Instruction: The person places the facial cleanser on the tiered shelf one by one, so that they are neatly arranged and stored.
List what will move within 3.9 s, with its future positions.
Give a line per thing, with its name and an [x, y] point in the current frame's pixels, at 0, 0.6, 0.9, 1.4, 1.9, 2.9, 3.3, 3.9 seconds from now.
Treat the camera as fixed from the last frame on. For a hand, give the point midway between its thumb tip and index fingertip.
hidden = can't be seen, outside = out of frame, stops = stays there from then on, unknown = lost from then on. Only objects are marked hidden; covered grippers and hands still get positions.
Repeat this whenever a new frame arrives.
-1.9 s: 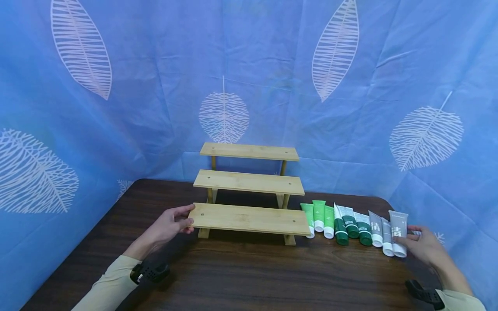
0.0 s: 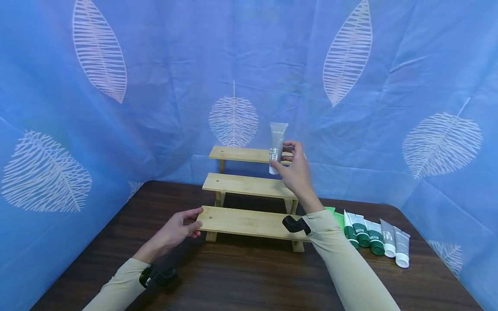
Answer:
grey cleanser tube with white cap: [276, 148] [253, 135] [248, 135] [242, 136] [238, 135] [235, 134] [243, 139] [243, 139]
right hand: [283, 152] [258, 142] [253, 142] [248, 143] [243, 146] [242, 151] [258, 155] [317, 169]

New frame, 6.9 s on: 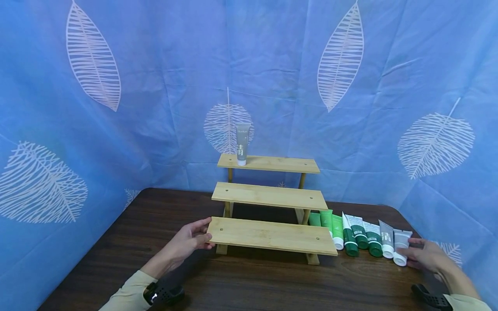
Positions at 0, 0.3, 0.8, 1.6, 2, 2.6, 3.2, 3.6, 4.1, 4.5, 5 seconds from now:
grey cleanser tube with white cap: hidden hidden [400, 229] [350, 174] [316, 161] [284, 149] [275, 147] [271, 147] stops

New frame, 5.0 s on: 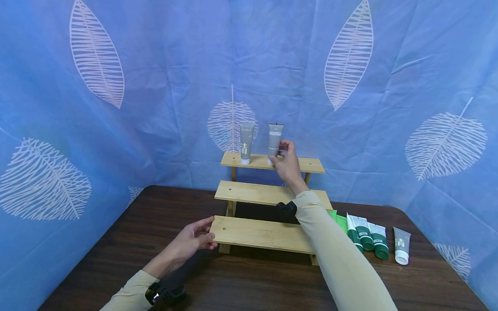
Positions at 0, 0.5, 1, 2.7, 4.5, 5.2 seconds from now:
right hand: [281, 149] [282, 149] [295, 152] [424, 224] [406, 247] [404, 242]

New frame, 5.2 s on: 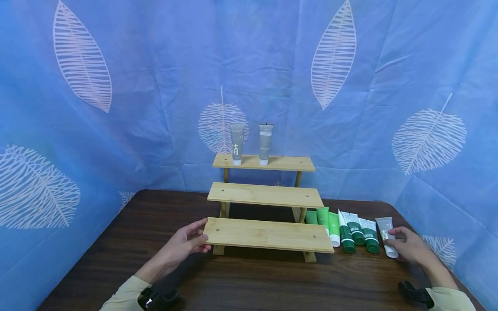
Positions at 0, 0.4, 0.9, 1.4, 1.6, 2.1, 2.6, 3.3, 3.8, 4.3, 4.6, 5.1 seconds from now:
grey cleanser tube with white cap: [387, 237] [383, 222] [366, 204] [353, 185] [345, 177] [328, 162] [314, 149] [299, 143] [293, 144] stops
right hand: [393, 235] [390, 221] [375, 207] [360, 189] [352, 182] [336, 166] [322, 155] [306, 149] [302, 150] stops

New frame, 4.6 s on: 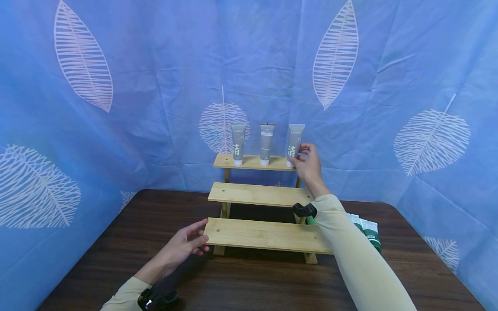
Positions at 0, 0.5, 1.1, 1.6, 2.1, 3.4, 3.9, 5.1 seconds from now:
light green cleanser tube with white cap: [313, 220] [313, 220] [313, 220] [313, 220] [313, 220] [313, 220] [313, 220] [324, 225]
right hand: [301, 152] [301, 152] [303, 154] [309, 157] [322, 164] [327, 217] [320, 228] [332, 226]

